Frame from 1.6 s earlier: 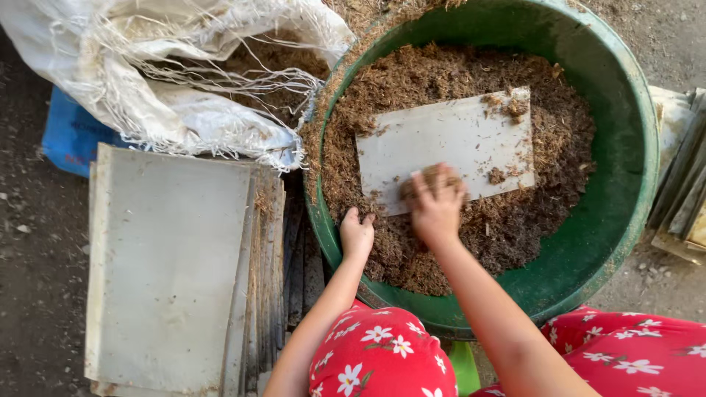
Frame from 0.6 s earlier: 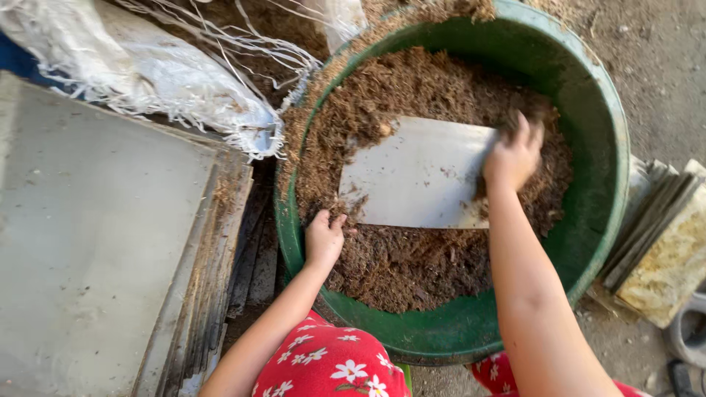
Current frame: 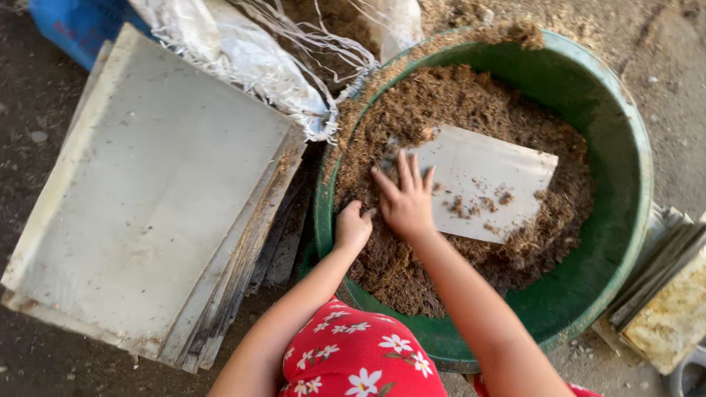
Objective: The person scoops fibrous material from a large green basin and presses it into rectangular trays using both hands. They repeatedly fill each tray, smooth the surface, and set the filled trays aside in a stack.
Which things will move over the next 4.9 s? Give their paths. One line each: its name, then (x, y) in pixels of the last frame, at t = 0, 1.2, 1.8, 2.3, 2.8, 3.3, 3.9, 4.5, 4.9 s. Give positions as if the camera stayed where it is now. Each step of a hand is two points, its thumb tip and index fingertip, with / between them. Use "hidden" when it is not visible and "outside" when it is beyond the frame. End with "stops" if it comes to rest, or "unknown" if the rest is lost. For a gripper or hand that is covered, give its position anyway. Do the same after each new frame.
pale grey rectangular sheet: (469, 183) (446, 177) (439, 161) (577, 119) (443, 194) (449, 197) (448, 201) (449, 199) (456, 198)
handful of brown fibre: hidden hidden hidden hidden hidden (402, 271) (399, 205) (519, 233) (404, 184)
left hand: (373, 210)/(362, 204) (358, 204)/(344, 205) (370, 169)/(366, 158) (501, 79)/(521, 62) (341, 150)/(362, 140) (364, 210)/(355, 199) (365, 217)/(365, 206) (367, 225)/(356, 208) (368, 220)/(361, 204)
right hand: (382, 192)/(374, 168) (495, 249)/(511, 246) (349, 273)/(387, 251) (344, 272)/(380, 249) (346, 276)/(377, 254) (386, 282)/(405, 263) (364, 225)/(380, 192) (514, 206)/(538, 197) (376, 191)/(377, 165)

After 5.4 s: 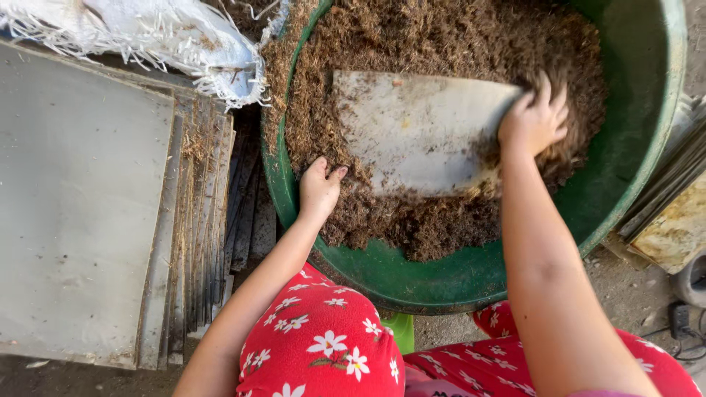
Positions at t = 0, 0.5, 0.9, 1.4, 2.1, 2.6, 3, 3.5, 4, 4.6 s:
pale grey rectangular sheet: (425, 132) (432, 133) (426, 135) (440, 129) (447, 104) (454, 97) (457, 106) (459, 113) (431, 109) (442, 114)
handful of brown fibre: (529, 127) (389, 144) (508, 140) (450, 162) (374, 191) (398, 156) (374, 80) (374, 56) (531, 82) (437, 146)
left hand: (344, 168)/(329, 163) (341, 162)/(329, 161) (338, 166)/(325, 155) (345, 157)/(333, 147) (349, 153)/(348, 140) (356, 148)/(360, 144) (356, 156)/(351, 144) (359, 165)/(349, 150) (360, 166)/(349, 153) (350, 167)/(333, 158)
right hand: (530, 93)/(543, 75) (365, 165)/(376, 143) (494, 140)/(512, 123) (447, 185)/(465, 187) (345, 220)/(374, 185) (384, 191)/(414, 144) (343, 122)/(337, 81) (346, 83)/(340, 43) (521, 56)/(554, 38) (415, 159)/(415, 129)

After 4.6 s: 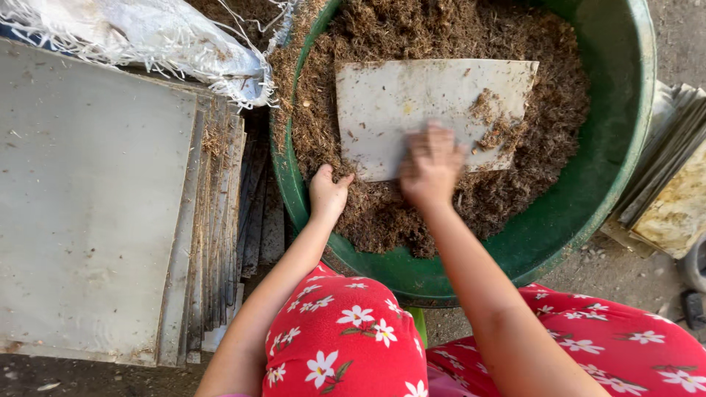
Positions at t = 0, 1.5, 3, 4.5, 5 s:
pale grey rectangular sheet: (435, 118) (438, 114) (430, 94) outside (124, 340)
left hand: (352, 175)/(334, 167) (347, 165)/(344, 164) (369, 65)/(357, 40) outside (169, 376)/(168, 369)
right hand: (413, 163)/(411, 134) (375, 70)/(407, 40) (584, 132)/(611, 88) unknown

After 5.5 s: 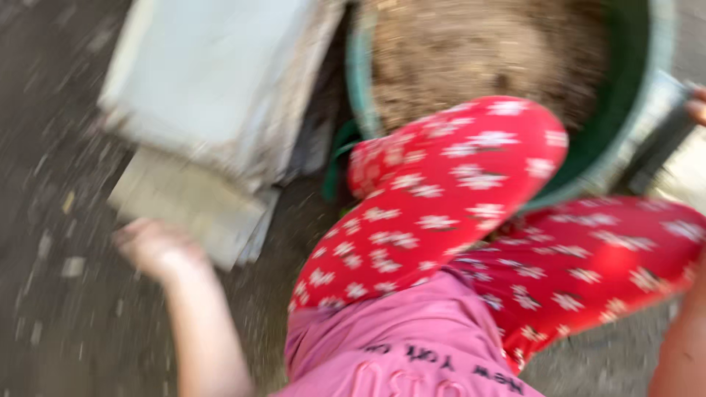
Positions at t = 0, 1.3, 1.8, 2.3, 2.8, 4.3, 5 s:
brown-stained rectangular sheet: hidden (587, 148) (590, 145) (598, 149) (599, 151) hidden (683, 141)
left hand: (151, 222)/(139, 221) (352, 104)/(357, 76) (354, 104)/(359, 77) (357, 103)/(361, 76) (354, 104)/(360, 76) (361, 106)/(367, 77) (362, 105)/(367, 74)

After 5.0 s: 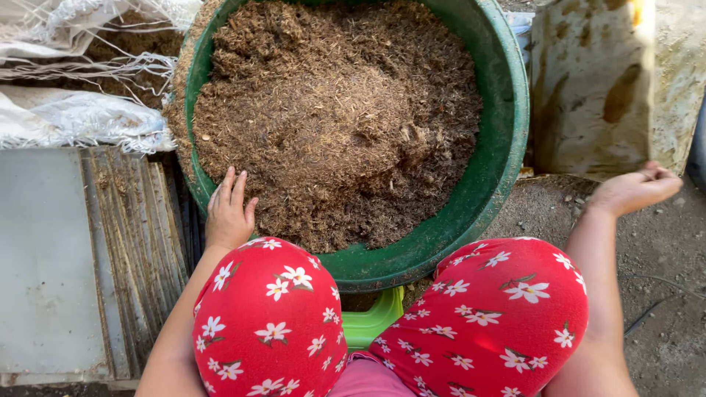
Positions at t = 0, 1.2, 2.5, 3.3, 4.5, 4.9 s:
brown-stained rectangular sheet: (591, 84) (544, 147) (455, 67) (307, 113) stops
handful of brown fibre: hidden hidden hidden (450, 171) (349, 138) (408, 116)
left hand: (254, 200)/(243, 173) (248, 204)/(237, 177) (262, 193)/(235, 163) (273, 189)/(250, 165) (273, 205)/(268, 177) (285, 200)/(274, 177)
right hand: (663, 162)/(663, 165) (563, 211)/(542, 216) (580, 27)/(580, 18) (413, 195)/(433, 164) (328, 158)/(320, 140) (373, 115)/(389, 93)

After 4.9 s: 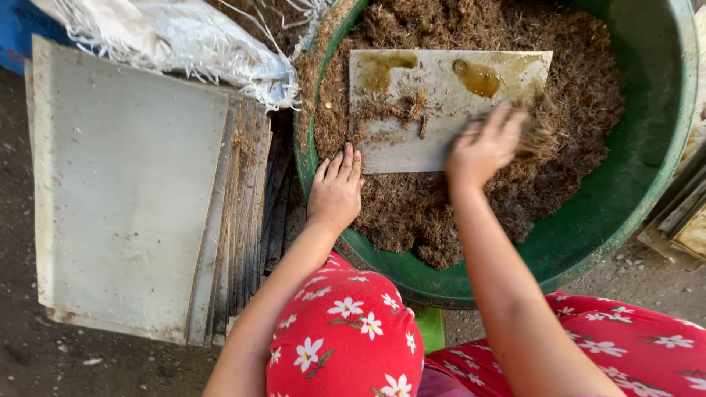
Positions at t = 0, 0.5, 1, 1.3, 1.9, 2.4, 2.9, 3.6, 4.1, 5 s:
handful of brown fibre: (521, 135) (464, 65) hidden hidden hidden (427, 213) (412, 152) (434, 44) (522, 58) (490, 95)
left hand: (362, 181)/(356, 153) (361, 180)/(351, 150) (368, 182)/(356, 151) (365, 180)/(353, 149) (368, 175)/(356, 144) (355, 167)/(356, 142) (357, 170)/(361, 152) (357, 182)/(362, 159) (353, 185)/(359, 162) (352, 186)/(357, 160)
right hand: (481, 119)/(509, 102) (449, 80)/(461, 39) (420, 112)/(444, 83) (401, 74)/(405, 26) (520, 174)/(530, 175) (403, 228)/(440, 198) (404, 183)/(433, 136) (397, 55)/(402, 34) (504, 75)/(519, 37) (473, 109)/(484, 80)

